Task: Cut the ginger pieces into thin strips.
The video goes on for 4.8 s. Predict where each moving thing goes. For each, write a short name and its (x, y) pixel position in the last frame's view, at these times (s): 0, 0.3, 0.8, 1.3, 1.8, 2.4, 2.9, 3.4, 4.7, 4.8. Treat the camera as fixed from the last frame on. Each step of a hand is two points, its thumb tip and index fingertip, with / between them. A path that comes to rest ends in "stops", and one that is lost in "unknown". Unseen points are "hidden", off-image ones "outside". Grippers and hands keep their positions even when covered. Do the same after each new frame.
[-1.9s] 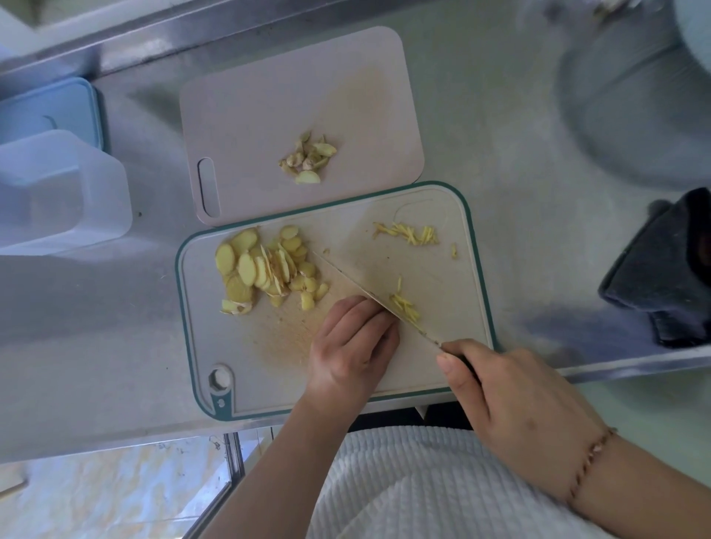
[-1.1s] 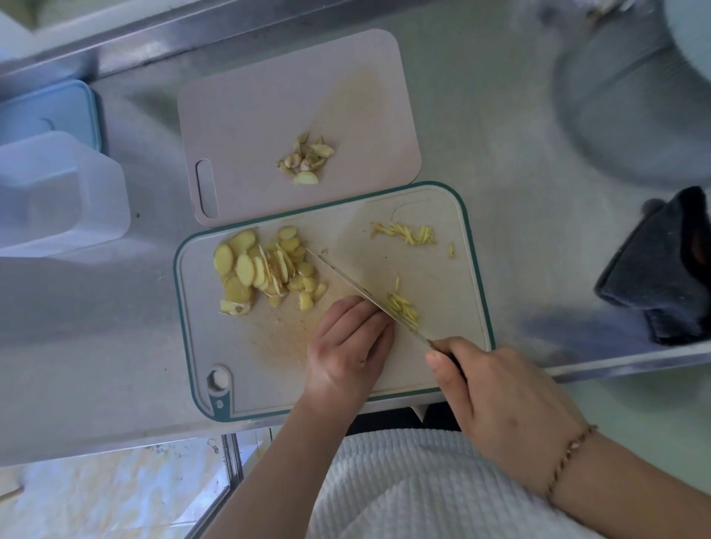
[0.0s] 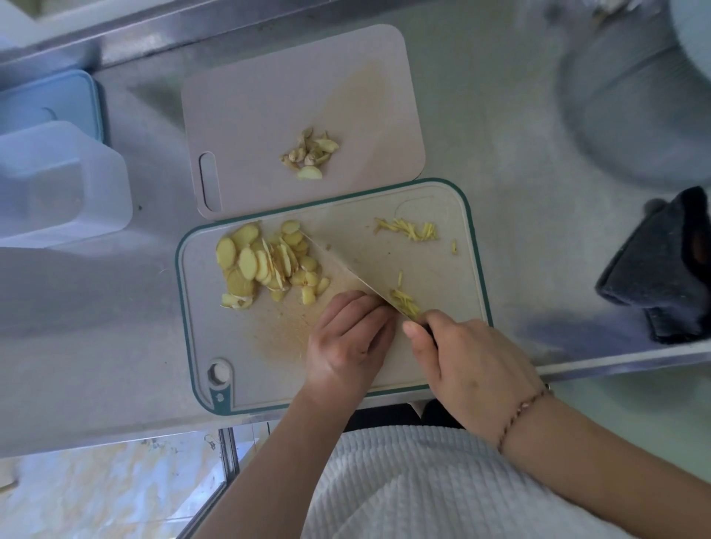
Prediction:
kitchen knife with black handle: (378, 292) (399, 290) (394, 306) (380, 282) (388, 322) (427, 351) (434, 363) (414, 223) (411, 278) (413, 280)
bunch of thin ginger strips: (402, 303) (394, 304) (407, 307) (408, 297) (422, 293) (428, 295) (418, 231) stops
small stack of ginger slices: (309, 293) (309, 293) (309, 293) (309, 293) (309, 293) (309, 293) (309, 293) (309, 293) (376, 317) (373, 319)
left hand: (385, 307)/(383, 305) (381, 305)/(381, 310) (379, 307)/(381, 312) (391, 315)/(391, 313) (370, 383)/(384, 377) (416, 291)/(406, 287) (364, 276)/(367, 276) (281, 291)/(287, 273) (369, 320)/(373, 302) (362, 315)/(369, 300)
right hand: (415, 327)/(413, 334) (439, 330)/(455, 373) (447, 357)/(433, 368) (417, 320)/(429, 350) (433, 356)/(436, 282) (437, 371)/(428, 294) (490, 388)/(500, 369) (462, 225)/(484, 235) (449, 319)/(458, 342) (452, 319)/(461, 343)

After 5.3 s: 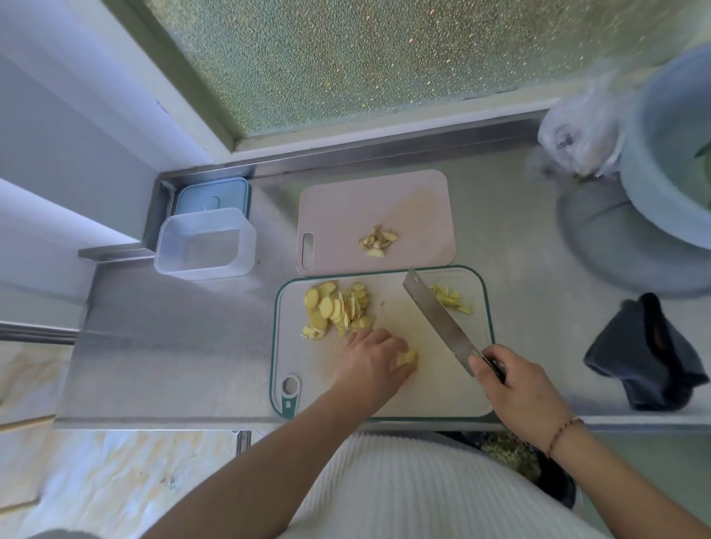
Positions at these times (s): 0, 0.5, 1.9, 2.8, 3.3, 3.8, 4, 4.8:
small stack of ginger slices: (407, 357) (405, 357) (399, 360) (399, 359) (416, 343) stops
left hand: (409, 366)/(401, 353) (400, 359)/(396, 364) (404, 370)/(401, 361) (394, 359)/(395, 352) (411, 338)/(406, 332) (374, 350)/(381, 344) (380, 345)/(387, 343) (398, 327)/(405, 330)
right hand: (469, 357)/(475, 375) (469, 359)/(475, 377) (466, 363)/(474, 379) (467, 361)/(473, 377) (473, 363)/(481, 380) (473, 364)/(480, 381) (472, 365)/(479, 382) (472, 355)/(481, 354)

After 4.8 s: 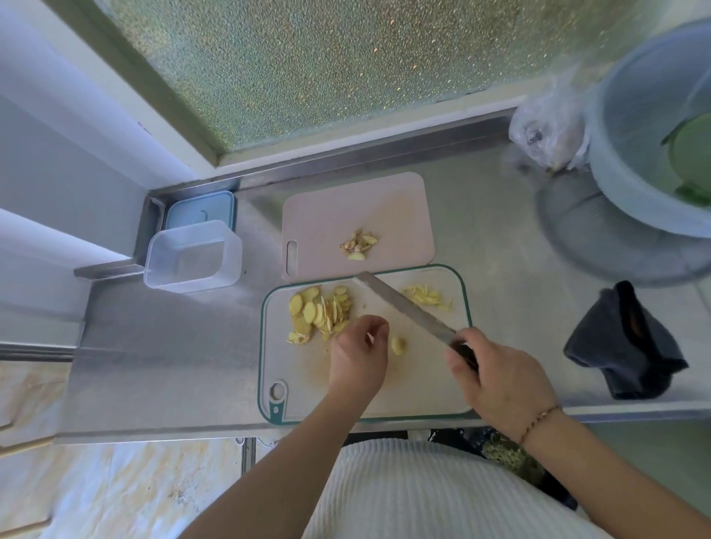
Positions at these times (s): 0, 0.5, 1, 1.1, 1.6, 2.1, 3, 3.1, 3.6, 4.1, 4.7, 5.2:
kitchen knife with black handle: (420, 316) (403, 305) (423, 347) (424, 347) (408, 340) (435, 321) (391, 323) (390, 320) (398, 319) (419, 289) (404, 320) (400, 326)
left hand: (377, 328)/(385, 331) (423, 331)/(428, 323) (441, 313)/(440, 316) (442, 317)/(440, 319) (386, 270)/(387, 273) (334, 248)/(338, 243) (393, 350)/(395, 349) (391, 352)/(392, 349) (395, 351)/(397, 345) (416, 332)/(419, 317) (391, 357)/(392, 351) (384, 345)/(391, 343)
right hand: (446, 351)/(456, 350) (428, 355)/(440, 332) (435, 381)/(446, 343) (434, 381)/(445, 344) (430, 388)/(442, 353) (453, 354)/(454, 356) (416, 344)/(409, 353) (417, 339)/(412, 356) (419, 344)/(412, 361) (441, 315)/(447, 345) (428, 347)/(420, 359) (419, 352)/(413, 357)

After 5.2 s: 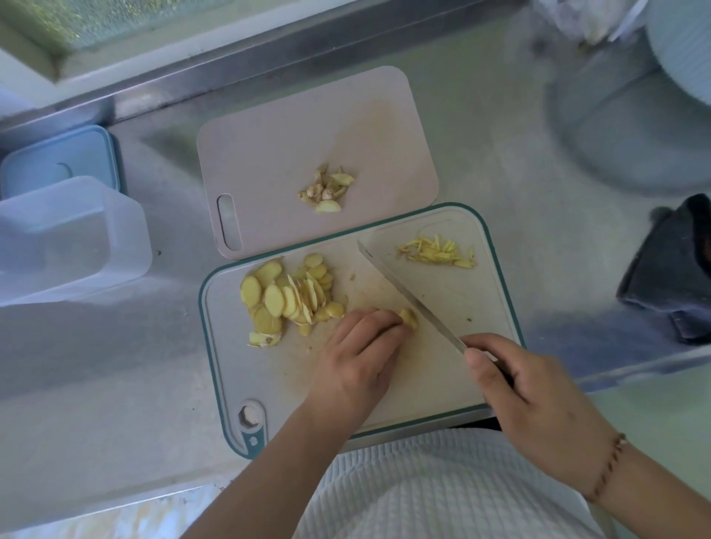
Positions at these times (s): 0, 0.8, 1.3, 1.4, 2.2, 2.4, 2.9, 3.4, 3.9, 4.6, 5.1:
kitchen knife with black handle: (424, 309) (416, 314) (413, 319) (411, 318) (404, 312) (388, 300) (383, 297) (394, 306) (401, 311) (404, 315) (407, 322)
right hand: (471, 350)/(449, 349) (462, 356)/(443, 352) (462, 360)/(440, 357) (462, 359)/(436, 352) (452, 343)/(428, 345) (438, 336)/(419, 335) (434, 332)/(413, 336) (439, 336)/(415, 335) (444, 345)/(419, 340) (451, 350)/(425, 354) (452, 362)/(425, 360)

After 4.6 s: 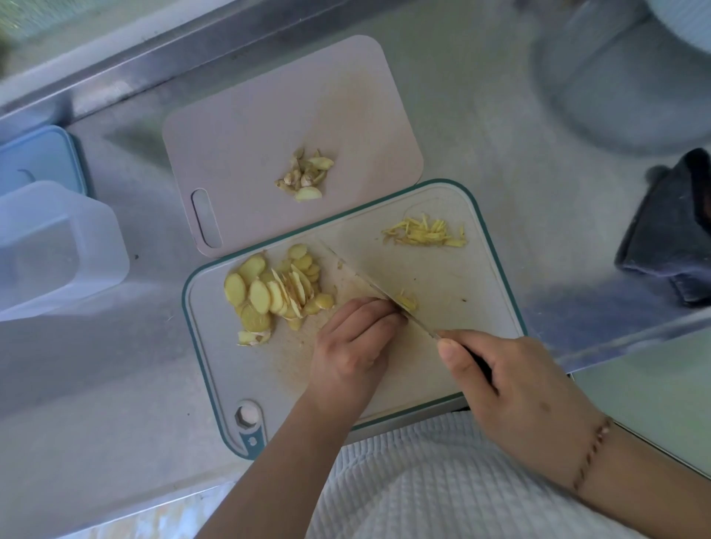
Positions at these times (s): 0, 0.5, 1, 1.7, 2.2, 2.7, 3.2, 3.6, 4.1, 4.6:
kitchen knife with black handle: (394, 302) (398, 309) (389, 306) (400, 321) (429, 341) (431, 253) (414, 269) (407, 271) (414, 272) (431, 265)
small stack of ginger slices: (405, 302) (403, 303) (403, 303) (400, 306) (407, 288) (413, 269) (420, 251) stops
small stack of ginger slices: (300, 257) (300, 257) (300, 257) (300, 257) (300, 257) (300, 257) hidden hidden hidden (391, 332)
left hand: (374, 314)/(392, 314) (373, 316)/(390, 316) (380, 319)/(390, 318) (377, 310)/(385, 317) (343, 337)/(359, 348) (267, 272)/(279, 257) (291, 250)/(293, 239) (313, 264)/(306, 255) (301, 260)/(293, 281) (379, 316)/(388, 316)
right hand: (445, 336)/(419, 341) (446, 348)/(420, 347) (436, 353)/(415, 348) (449, 373)/(427, 351) (496, 390)/(497, 413) (479, 281)/(510, 315) (460, 300)/(476, 345) (453, 304)/(480, 343) (460, 302)/(489, 346) (476, 298)/(501, 339)

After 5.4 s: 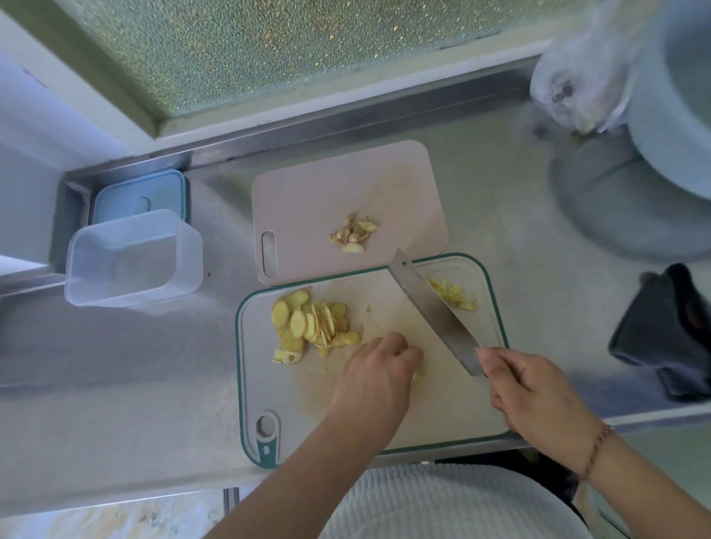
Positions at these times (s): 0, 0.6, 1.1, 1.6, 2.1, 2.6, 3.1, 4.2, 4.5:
kitchen knife with black handle: (444, 322) (443, 327) (436, 339) (407, 357) (406, 355) (399, 351) (398, 347) (392, 341) (383, 336)
small stack of ginger slices: (417, 372) (412, 366) (408, 360) (408, 357) stops
left hand: (394, 377)/(407, 374) (406, 381)/(408, 374) (411, 364)/(403, 354) (397, 362)/(402, 357) (396, 363)/(400, 357) stops
right hand: (479, 353)/(495, 391) (478, 360)/(495, 400) (473, 373)/(497, 414) (443, 406)/(423, 385) (444, 394)/(422, 371) (439, 389)/(421, 372) (430, 381)/(416, 379) (428, 381)/(411, 374) (417, 373)/(405, 375)

